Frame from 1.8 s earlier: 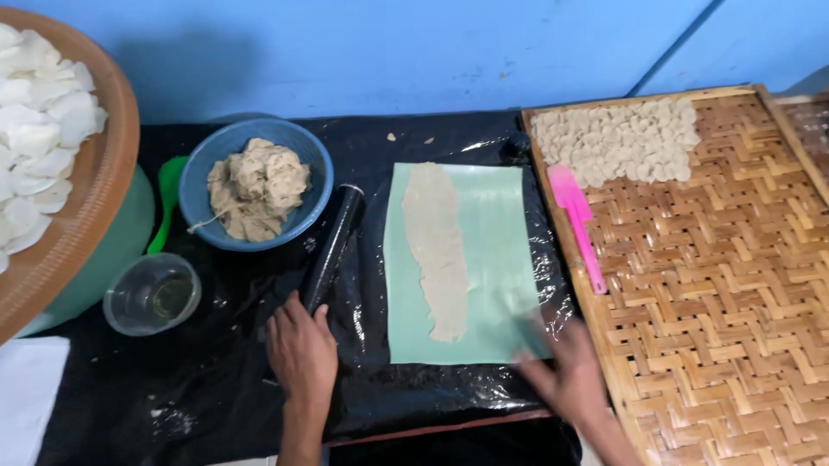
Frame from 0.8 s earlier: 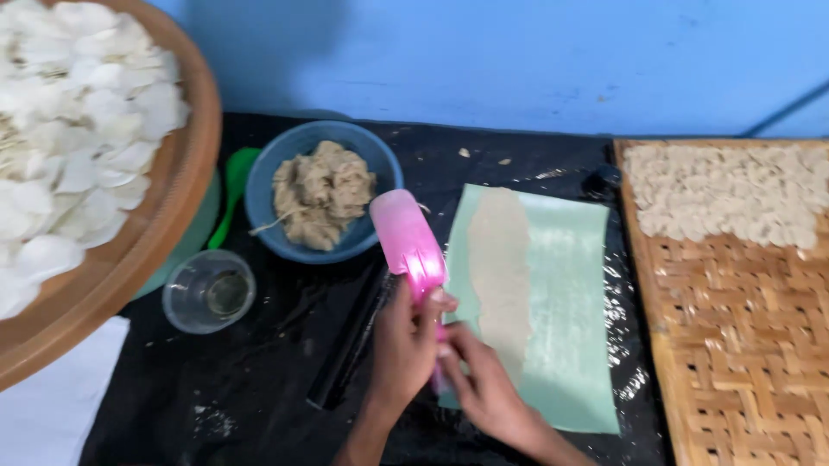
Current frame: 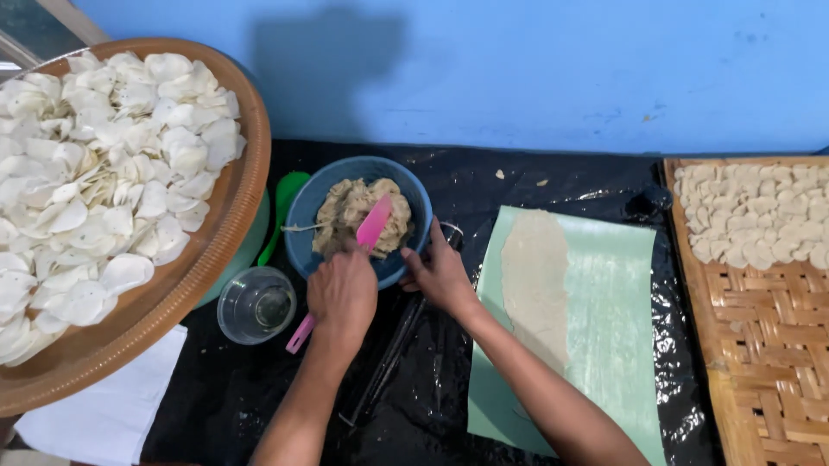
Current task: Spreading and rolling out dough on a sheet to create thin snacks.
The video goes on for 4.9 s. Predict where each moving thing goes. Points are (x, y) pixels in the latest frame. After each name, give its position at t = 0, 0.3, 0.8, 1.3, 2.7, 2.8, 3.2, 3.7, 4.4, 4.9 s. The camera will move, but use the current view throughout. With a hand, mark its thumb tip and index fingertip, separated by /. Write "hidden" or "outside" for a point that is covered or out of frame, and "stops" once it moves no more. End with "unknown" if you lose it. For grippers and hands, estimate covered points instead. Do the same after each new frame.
black rolling pin: (399, 330) (399, 330) (399, 330) (399, 330) (399, 330) (399, 330) (399, 330) (399, 330) (402, 322) (478, 315)
pink spatula: (345, 268) (358, 261) (380, 252) (355, 272) (558, 338) (565, 343) (568, 325) (532, 337) (399, 263) (399, 263)
small lump of dough: hidden hidden hidden (408, 245) (609, 288) (617, 288) (598, 279) (599, 302) stops
left hand: (359, 252)/(350, 257) (376, 246)/(370, 250) (390, 256)/(385, 259) (369, 259)/(352, 286) (556, 352)/(573, 307) (558, 356)/(583, 307) (566, 341)/(583, 291) (530, 348)/(558, 305) (424, 322)/(400, 310) (506, 346)/(489, 308)
right hand: (405, 250)/(431, 212) (406, 252)/(426, 213) (407, 257)/(421, 215) (441, 274)/(440, 235) (641, 249)/(640, 234) (641, 249)/(640, 234) (642, 248)/(642, 234) (639, 249)/(638, 234) (638, 249)/(638, 235) (622, 254)/(629, 240)

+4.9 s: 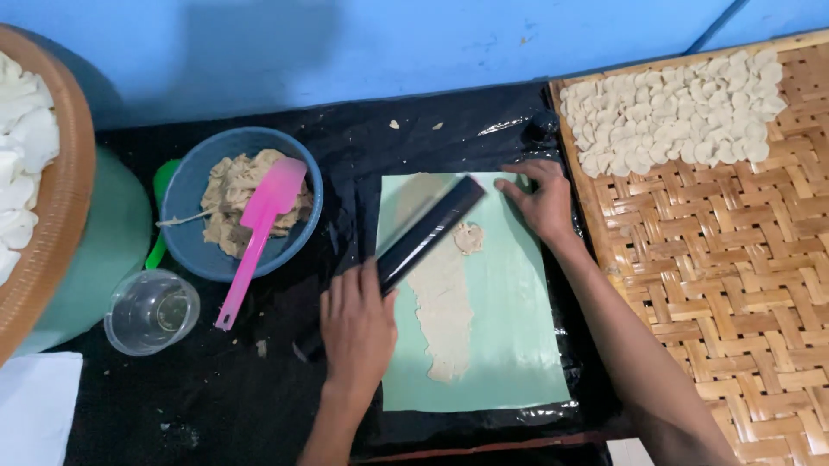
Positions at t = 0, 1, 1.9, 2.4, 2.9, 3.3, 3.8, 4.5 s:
black rolling pin: (390, 268) (443, 263) (448, 276) (455, 299) (449, 312) (449, 265) (454, 320) (457, 279)
left hand: (393, 292)/(369, 259) (449, 307)/(431, 251) (451, 248)/(425, 202) (458, 340)/(441, 289) (451, 327)/(449, 289) (456, 237)/(429, 192) (455, 343)/(438, 292) (447, 294)/(441, 258)
right hand: (506, 181)/(510, 166) (505, 266)/(517, 219) (498, 238)/(515, 194) (520, 329)/(530, 282) (519, 295)/(526, 276) (499, 217)/(519, 173) (509, 331)/(522, 285) (505, 283)/(509, 249)

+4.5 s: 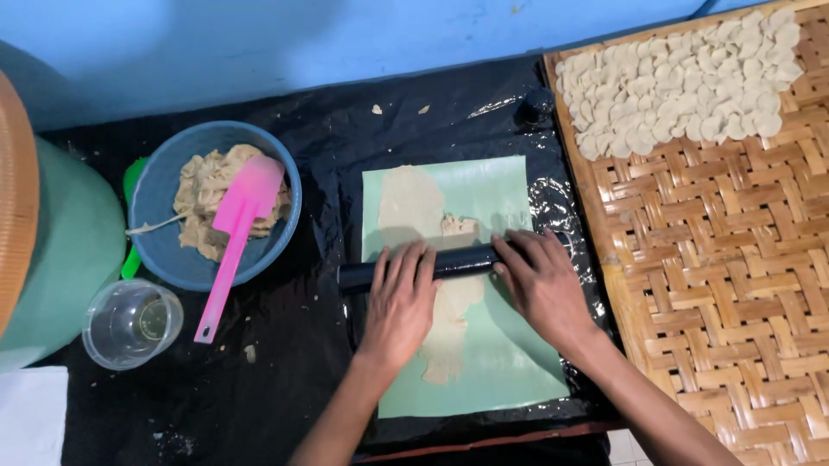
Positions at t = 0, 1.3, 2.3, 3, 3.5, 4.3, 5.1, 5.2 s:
black rolling pin: (451, 264) (448, 254) (446, 252) (441, 195) (440, 186) (446, 194) (437, 181) (437, 163)
light green sheet with flattened dough: (460, 285) (457, 328) (447, 312) stops
left hand: (437, 284)/(429, 247) (445, 234)/(430, 212) (453, 251)/(425, 205) (435, 131)/(411, 103) (441, 205)/(431, 164) (440, 170)/(422, 127) (431, 160)/(400, 110) (400, 180)/(363, 136)
right hand: (497, 270)/(499, 234) (465, 198)/(480, 206) (485, 244)/(495, 196) (485, 116)/(495, 95) (503, 127)/(511, 139) (483, 160)/(490, 126) (474, 131)/(487, 104) (479, 114)/(487, 101)

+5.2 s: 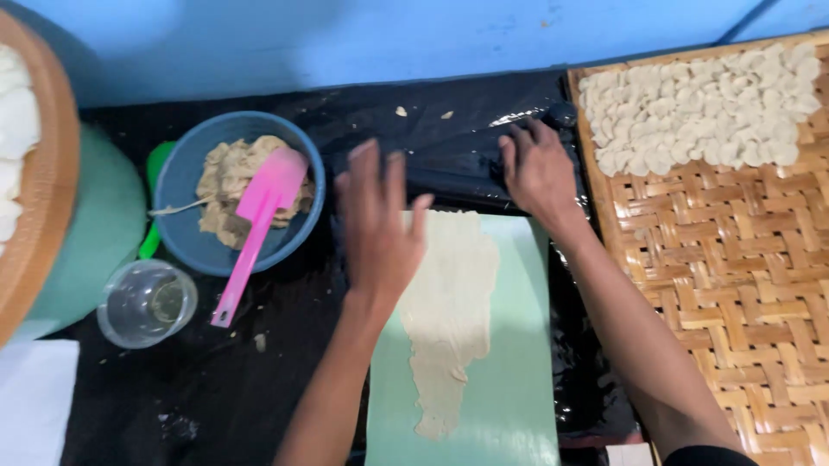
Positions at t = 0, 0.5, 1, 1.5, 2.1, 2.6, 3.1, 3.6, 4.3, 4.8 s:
pink spatula: (259, 228) (256, 234) (236, 253) (263, 232) (268, 207) (263, 208) (249, 225) (261, 209) (255, 212) (243, 207)
left hand: (425, 201)/(393, 156) (264, 240)/(254, 225) (244, 255)/(245, 257) (281, 223)/(282, 232) (276, 198)/(274, 219) (294, 197)/(280, 211) (272, 207)/(261, 230) (276, 200)/(266, 220) (273, 210)/(257, 229) (258, 202)/(250, 224)
right hand: (506, 140)/(514, 128) (475, 213)/(486, 187) (364, 207)/(371, 178) (323, 203)/(335, 163) (320, 209)/(329, 165) (322, 208)/(337, 167) (320, 203)/(341, 164) stops

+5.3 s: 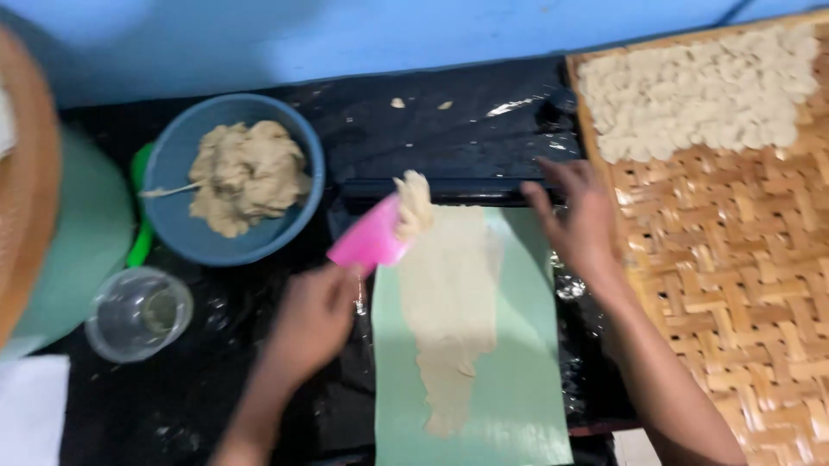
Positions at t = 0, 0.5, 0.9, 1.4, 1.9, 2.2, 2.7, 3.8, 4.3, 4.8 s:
black rolling pin: (453, 192) (453, 192) (453, 192) (453, 192) (453, 192) (453, 192) (470, 163) (481, 278) (480, 278) (481, 294)
pink spatula: (352, 260) (504, 303) (485, 312) (502, 326) (436, 296) (337, 289) (331, 281) stops
light green sheet with flattened dough: (468, 337) (481, 330) (487, 329) (487, 331) (490, 337) (494, 337) (479, 331) stops
small lump of dough: (413, 205) (507, 238) (506, 252) stops
left hand: (355, 275)/(352, 290) (501, 357)/(483, 291) (484, 351)/(474, 299) (488, 376)/(480, 323) (439, 342)/(434, 278) (344, 319)/(331, 281) (412, 290)/(401, 258) (490, 294)/(467, 240) (475, 292)/(475, 252) (481, 313)/(480, 273)
right hand: (526, 186)/(541, 161) (547, 240)/(563, 223) (551, 229)/(563, 227) (544, 229)/(557, 224) (537, 224)/(548, 221) (543, 223)/(558, 216) (574, 185)/(562, 145) (542, 255)/(558, 201) (548, 293)/(546, 247) (546, 293)/(552, 251)

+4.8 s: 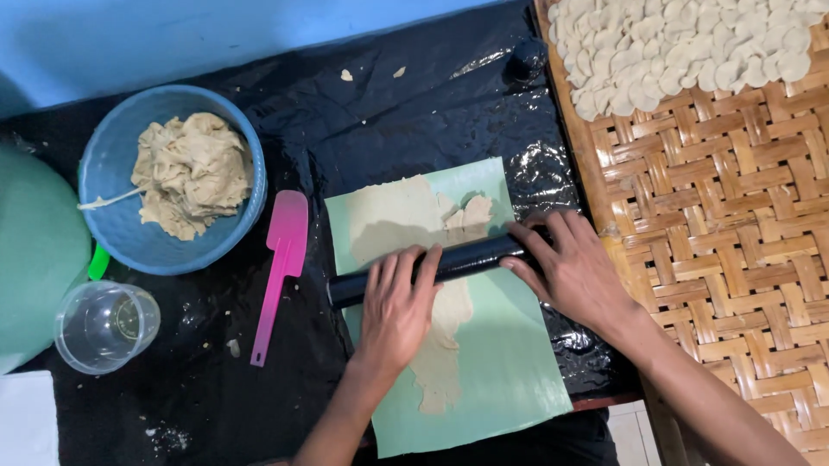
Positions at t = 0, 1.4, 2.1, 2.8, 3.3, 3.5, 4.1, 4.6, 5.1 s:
black rolling pin: (443, 265) (442, 252) (454, 309) (440, 254) (453, 311) (453, 307) (439, 259) (446, 264) (438, 246)
left hand: (440, 287)/(435, 247) (472, 289)/(428, 219) (457, 329)/(452, 285) (455, 256)/(422, 203) (454, 345)/(437, 302) (465, 325)/(438, 273) (450, 222)/(412, 169) (465, 239)/(432, 191) (458, 268)/(435, 224)
right hand: (505, 263)/(511, 217) (505, 233)/(521, 181) (526, 316)/(527, 290) (495, 241)/(518, 184) (521, 343)/(526, 297) (512, 314)/(520, 261) (491, 212)/(513, 156) (499, 214)/(519, 165) (503, 184)/(508, 156)

